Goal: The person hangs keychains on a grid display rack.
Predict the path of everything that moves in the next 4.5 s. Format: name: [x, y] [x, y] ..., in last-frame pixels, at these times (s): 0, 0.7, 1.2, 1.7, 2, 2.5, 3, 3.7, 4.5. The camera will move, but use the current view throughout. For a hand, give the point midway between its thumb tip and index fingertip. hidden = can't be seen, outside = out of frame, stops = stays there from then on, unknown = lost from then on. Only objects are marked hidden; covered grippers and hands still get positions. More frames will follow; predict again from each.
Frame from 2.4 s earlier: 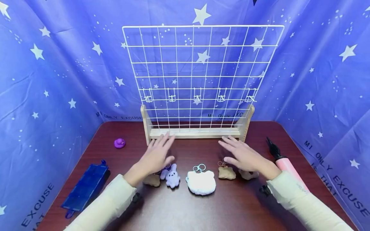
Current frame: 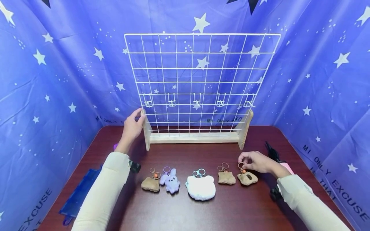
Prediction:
brown plush keychain: [247, 178] [239, 162] [241, 149] [246, 133] [249, 125] [248, 121] [245, 118] stops
right hand: [245, 166] [249, 155] [252, 140] [257, 122] [259, 113] [257, 109] [257, 108] [252, 130] [231, 158]

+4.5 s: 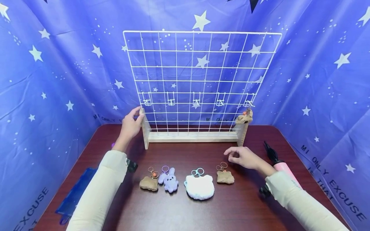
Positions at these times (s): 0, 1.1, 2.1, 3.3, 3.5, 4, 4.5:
brown plush keychain: [225, 177] [225, 177] [225, 176] [221, 157] [223, 153] [223, 145] [223, 133]
right hand: [230, 158] [227, 165] [228, 161] [229, 147] [230, 141] [230, 131] [230, 120]

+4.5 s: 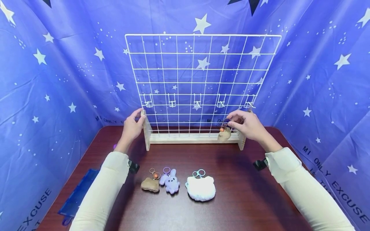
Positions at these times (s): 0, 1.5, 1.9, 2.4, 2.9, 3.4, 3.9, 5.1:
brown plush keychain: [224, 134] [219, 120] stops
right hand: [231, 122] [230, 109] [230, 115] [225, 128] [216, 146] [208, 164] [204, 172] [206, 173]

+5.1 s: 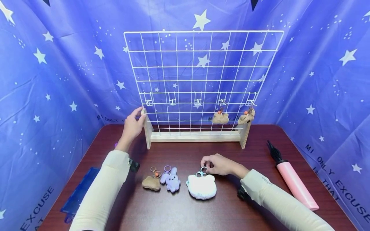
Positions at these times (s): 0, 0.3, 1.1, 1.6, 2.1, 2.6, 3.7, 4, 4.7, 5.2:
white cat-head plush keychain: [202, 186] [201, 186] [202, 178] [202, 162] [200, 153] [199, 139] [198, 122] stops
left hand: [146, 110] [146, 110] [146, 110] [146, 110] [146, 110] [146, 110] [146, 110] [146, 110] [146, 110] [141, 124]
right hand: [207, 171] [207, 169] [207, 159] [207, 150] [206, 138] [204, 123] [203, 106] [204, 105] [214, 110] [236, 121]

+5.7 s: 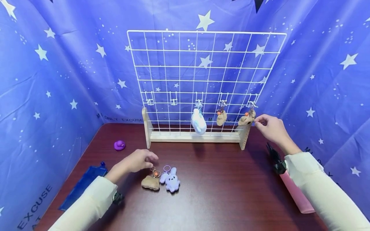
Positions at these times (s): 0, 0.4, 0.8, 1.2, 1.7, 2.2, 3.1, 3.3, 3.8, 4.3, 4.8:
brown plush keychain: [150, 183] [150, 183] [151, 183] [152, 184] [153, 184] [153, 185] [153, 184] [153, 184] [154, 185] [160, 167] [166, 151]
left hand: [157, 163] [161, 174] [160, 175] [158, 176] [158, 176] [156, 177] [157, 176] [156, 175] [158, 168] [161, 157] [165, 141]
right hand: [259, 122] [260, 111] [257, 113] stops

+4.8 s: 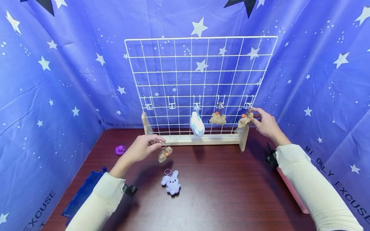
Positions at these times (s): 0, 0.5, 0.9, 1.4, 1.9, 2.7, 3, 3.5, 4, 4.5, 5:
brown plush keychain: [165, 154] [170, 145] [172, 133] [173, 125] stops
left hand: [165, 144] [170, 131] [172, 118] [173, 109] [174, 108] [165, 116] [163, 127] [166, 152] [169, 169] [172, 172] [169, 173]

